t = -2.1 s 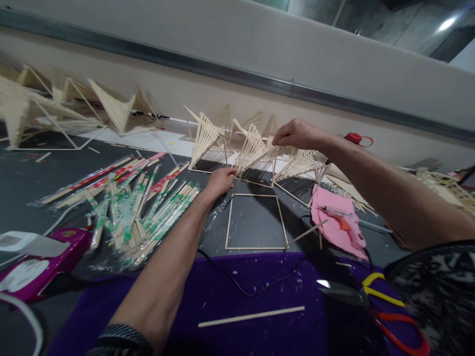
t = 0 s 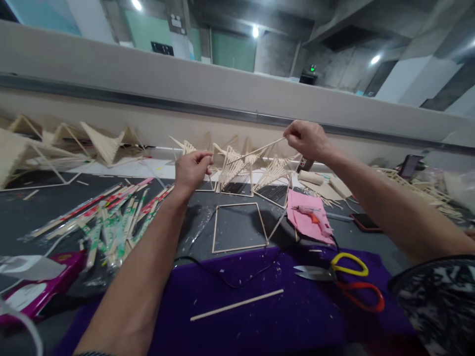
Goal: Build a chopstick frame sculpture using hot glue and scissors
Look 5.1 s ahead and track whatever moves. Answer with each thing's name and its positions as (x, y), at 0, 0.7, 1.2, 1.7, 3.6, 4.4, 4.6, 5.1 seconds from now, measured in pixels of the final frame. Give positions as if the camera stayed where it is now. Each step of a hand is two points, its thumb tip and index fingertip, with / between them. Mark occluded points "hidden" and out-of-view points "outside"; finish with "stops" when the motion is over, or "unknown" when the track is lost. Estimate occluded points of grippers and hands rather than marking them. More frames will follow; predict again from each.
wooden chopstick: (249, 155) outside outside outside outside outside outside outside
scissors with red and yellow handles: (334, 276) (334, 276) (334, 276) (334, 276) hidden outside outside outside
left hand: (210, 159)/(213, 155) (351, 352)/(341, 326) outside outside (291, 318)/(283, 313) (277, 338)/(271, 333) (275, 346)/(268, 341) outside
right hand: (291, 138)/(285, 137) (366, 330)/(358, 334) outside outside unknown

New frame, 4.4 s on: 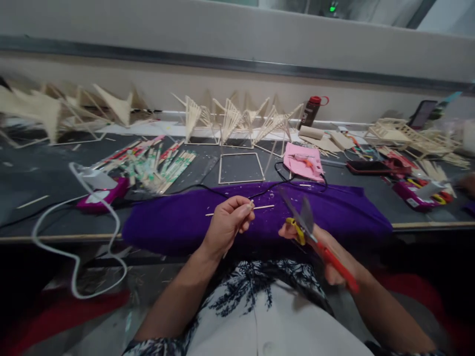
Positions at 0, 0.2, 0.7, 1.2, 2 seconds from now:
scissors with red and yellow handles: (312, 239) (293, 230) (282, 233) stops
left hand: (252, 206)/(250, 209) (250, 208)/(247, 211) (263, 220)/(258, 221) (267, 224)/(262, 225) (270, 227)/(264, 225)
right hand: (330, 278)/(291, 233) (296, 263)/(288, 229) (291, 261)/(284, 231) (289, 263)/(284, 233) (292, 248)/(294, 240)

